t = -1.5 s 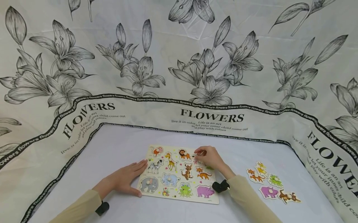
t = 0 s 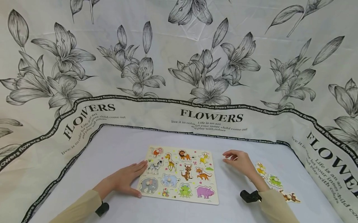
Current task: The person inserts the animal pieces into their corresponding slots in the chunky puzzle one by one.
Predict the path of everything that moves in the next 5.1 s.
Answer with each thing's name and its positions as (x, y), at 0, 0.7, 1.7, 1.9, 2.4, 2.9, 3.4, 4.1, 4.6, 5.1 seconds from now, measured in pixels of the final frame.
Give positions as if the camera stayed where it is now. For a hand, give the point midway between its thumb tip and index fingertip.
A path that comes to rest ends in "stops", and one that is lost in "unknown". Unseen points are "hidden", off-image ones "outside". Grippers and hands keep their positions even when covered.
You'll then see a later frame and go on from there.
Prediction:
right hand: (229, 157) (242, 161) (261, 162) (262, 162) (264, 164) (264, 165) (264, 166) (265, 166) (265, 165) (263, 162)

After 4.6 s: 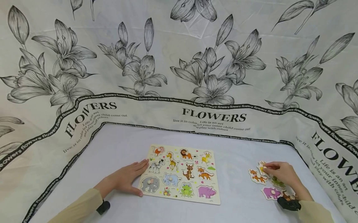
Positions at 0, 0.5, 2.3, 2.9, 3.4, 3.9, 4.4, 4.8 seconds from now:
yellow deer puzzle piece: (263, 168) (261, 165) (239, 165) (231, 164) (226, 161) (220, 160) (213, 158) (209, 158)
right hand: (268, 167) (266, 164) (244, 163) (236, 162) (231, 159) (225, 157) (220, 156) (215, 155)

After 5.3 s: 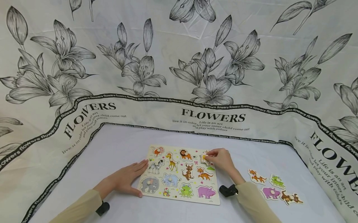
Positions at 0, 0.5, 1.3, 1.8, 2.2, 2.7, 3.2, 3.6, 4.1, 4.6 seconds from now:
right hand: (212, 156) (210, 156) (210, 157) (210, 157) (211, 157) (214, 156) (219, 155) (225, 156) (234, 157) (247, 161)

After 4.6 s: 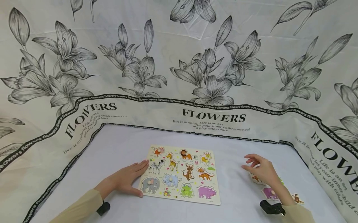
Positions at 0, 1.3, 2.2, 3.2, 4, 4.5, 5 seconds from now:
brown kangaroo puzzle piece: (297, 199) (297, 199) (297, 199) (286, 202) (288, 202) (288, 201) (291, 200)
right hand: (248, 161) (273, 177) (291, 188) (292, 198) (295, 198) (295, 199) (298, 196)

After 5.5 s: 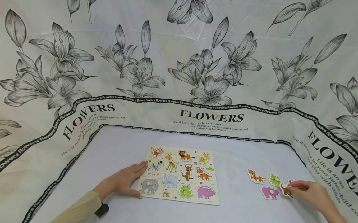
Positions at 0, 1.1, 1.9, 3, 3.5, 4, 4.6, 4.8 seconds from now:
brown kangaroo puzzle piece: (286, 191) (266, 181) (255, 178) (237, 171) (230, 171) (222, 170) (212, 169) (209, 169)
right hand: (292, 185) (271, 177) (260, 173) (242, 168) (234, 167) (227, 167) (217, 167) (214, 166)

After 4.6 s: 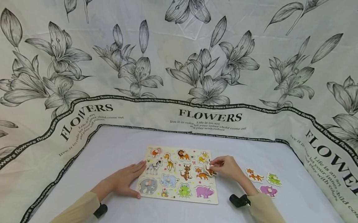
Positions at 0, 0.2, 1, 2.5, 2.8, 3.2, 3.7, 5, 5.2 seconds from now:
brown kangaroo puzzle piece: (210, 168) (207, 169) (197, 170) (186, 173) stops
right hand: (216, 166) (213, 166) (202, 167) (191, 170) (190, 170) (190, 170) (190, 171) (196, 167) (199, 166)

